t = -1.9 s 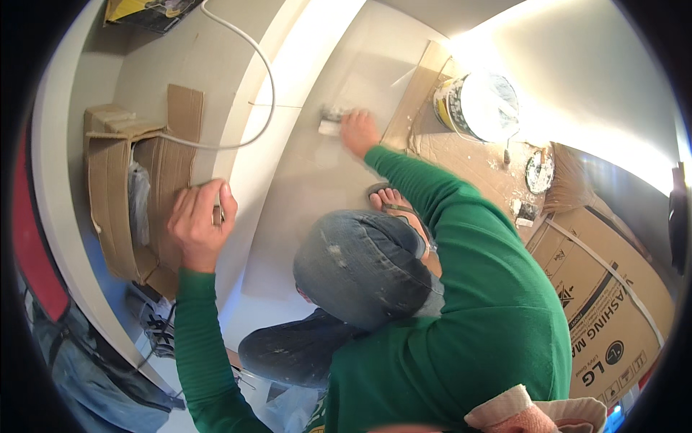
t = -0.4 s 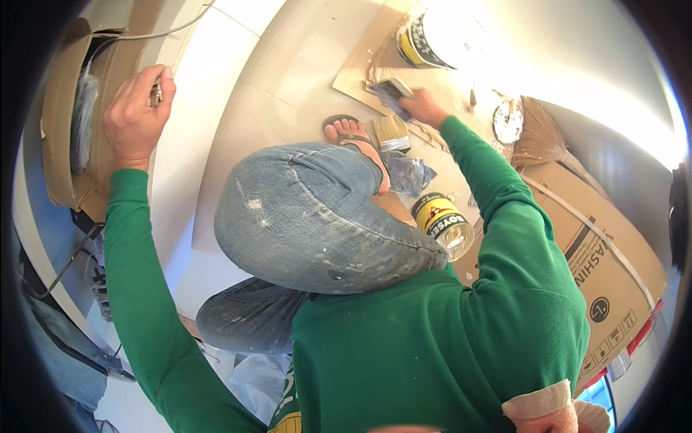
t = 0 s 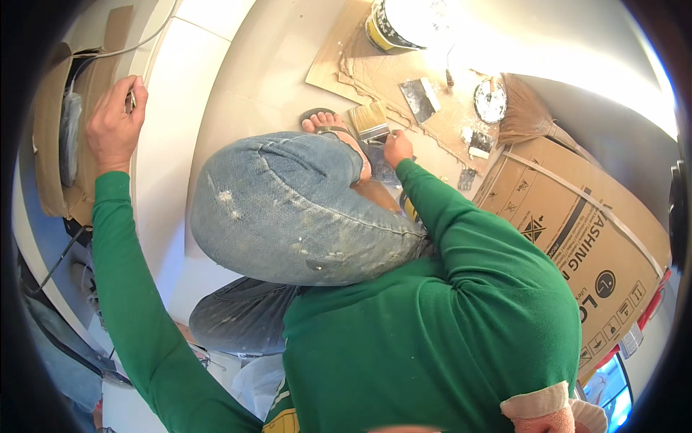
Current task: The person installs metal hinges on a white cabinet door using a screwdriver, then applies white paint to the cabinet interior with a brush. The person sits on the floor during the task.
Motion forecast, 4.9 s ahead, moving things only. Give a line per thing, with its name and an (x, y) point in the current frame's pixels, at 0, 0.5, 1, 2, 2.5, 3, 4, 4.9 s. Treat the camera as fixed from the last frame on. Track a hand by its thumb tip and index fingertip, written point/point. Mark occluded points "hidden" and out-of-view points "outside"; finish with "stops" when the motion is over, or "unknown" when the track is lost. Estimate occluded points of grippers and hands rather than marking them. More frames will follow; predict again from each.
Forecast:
paintbrush with yellow and black handle: (373, 126) (374, 116) (337, 81) outside (265, 84) (252, 63) outside (259, 42)
worn blue-grey sandpaper sheet: (382, 160) (424, 135) (395, 136) stops
small metal piece: (131, 101) (133, 98) (134, 99) (137, 105) (134, 112) (135, 118) (132, 129) (131, 127)
left hand: (139, 79)/(135, 78) (140, 78)/(136, 79) (141, 78)/(137, 81) (141, 85)/(138, 87) (141, 87)/(139, 89) (141, 91)/(138, 91) (137, 102)/(137, 98) (137, 100)/(137, 95)
right hand: (386, 136)/(392, 134) (381, 126)/(390, 118) (359, 96)/(375, 79) outside (276, 88)/(269, 80) (266, 77)/(259, 67) outside (272, 40)/(270, 38)

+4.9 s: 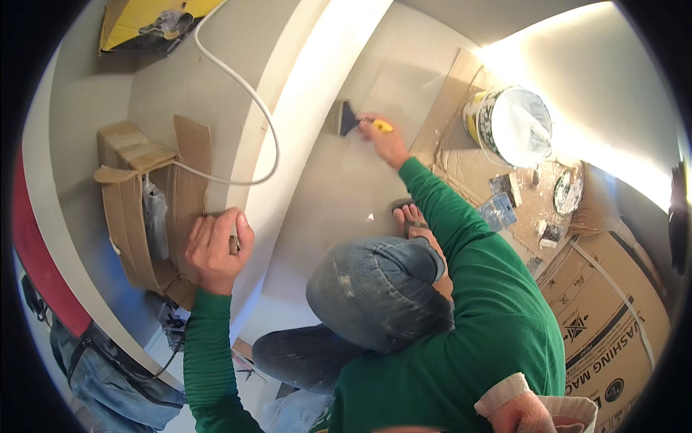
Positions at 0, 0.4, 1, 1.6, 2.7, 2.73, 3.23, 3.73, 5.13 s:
paintbrush with yellow and black handle: (355, 120) (409, 31) (389, 77) (393, 131) (436, 152) (433, 162) (392, 196) (369, 225) (448, 222)
small metal piece: (235, 245) (235, 238) (237, 224) (269, 285) hidden hidden hidden hidden hidden
left hand: (236, 214)/(235, 210) (238, 209)/(237, 208) (240, 201)/(237, 204) (272, 271)/(267, 271) (262, 386)/(268, 378) (262, 387)/(267, 379) (270, 394)/(275, 386) (275, 387)/(273, 380) (366, 266)/(358, 255)
right hand: (368, 118)/(365, 112) (406, 53)/(401, 41) (392, 106)/(384, 93) (369, 175)/(365, 165) (418, 170)/(421, 159) (422, 176)/(425, 165) (381, 213)/(382, 202) (370, 219)/(366, 214) (439, 234)/(447, 223)

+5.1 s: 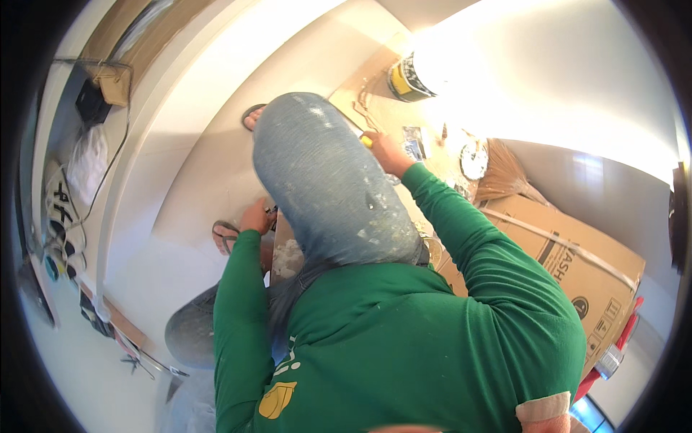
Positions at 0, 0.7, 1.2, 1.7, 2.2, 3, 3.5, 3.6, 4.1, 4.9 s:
paintbrush with yellow and black handle: (367, 141) (359, 176) (366, 166) (411, 117) (384, 159) (355, 174) (325, 171) (294, 180) (286, 179) (352, 127)
worn blue-grey sandpaper sheet: (361, 184) (361, 184) (370, 186) (400, 149) (392, 173) (409, 175) stops
dark blue and gold brush sleeve: hidden hidden (214, 81) (337, 123) (444, 177) (444, 177) (444, 177) (444, 177) (444, 177) hidden
small metal piece: hidden hidden (199, 118) (392, 85) (327, 62) (324, 74) (285, 78) (286, 86) (273, 95) (119, 210)
left hand: (271, 212)/(263, 202) (255, 224)/(249, 221) (212, 108)/(204, 108) (408, 94)/(398, 81) (352, 77)/(336, 66) (344, 84)/(328, 77) (316, 84)/(303, 73) (313, 91)/(302, 80) (302, 97)/(288, 88) (141, 160)/(155, 128)
right hand: (358, 149)/(364, 146) (359, 185)/(357, 171) (365, 173)/(370, 168) (398, 132)/(402, 122) (391, 164)/(384, 144) (342, 180)/(340, 173) (318, 185)/(316, 179) (306, 195)/(301, 189) (287, 187)/(286, 182) (384, 122)/(373, 119)

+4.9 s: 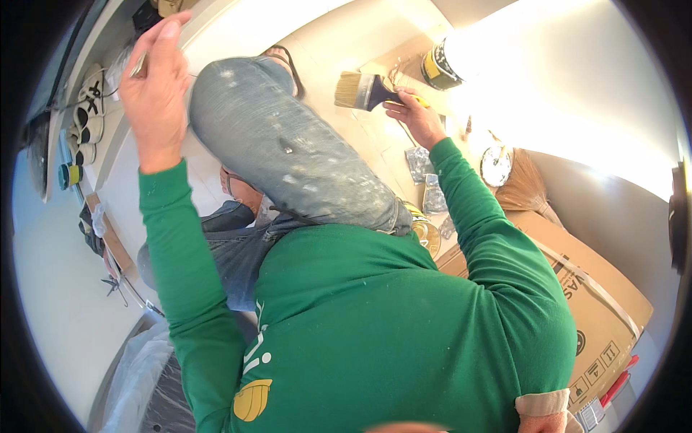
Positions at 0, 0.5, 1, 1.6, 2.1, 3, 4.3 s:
paintbrush with yellow and black handle: (373, 92) (383, 54) (387, 23) (242, 84) (310, 39) (183, 169) (189, 154)
small metal piece: (140, 65) (133, 219) (148, 279) (146, 260) hidden hidden hidden
left hand: (171, 32)/(189, 18) (113, 225)/(114, 226) (150, 261)/(153, 265) (148, 245)/(149, 246) (264, 171)/(259, 165) (148, 185)/(147, 190) (149, 211)/(148, 208)
right hand: (405, 93)/(395, 90) (374, 64)/(372, 58) (377, 33)/(376, 27) (252, 89)/(243, 87) (314, 45)/(314, 40) (192, 172)/(189, 170) (186, 163)/(191, 155)

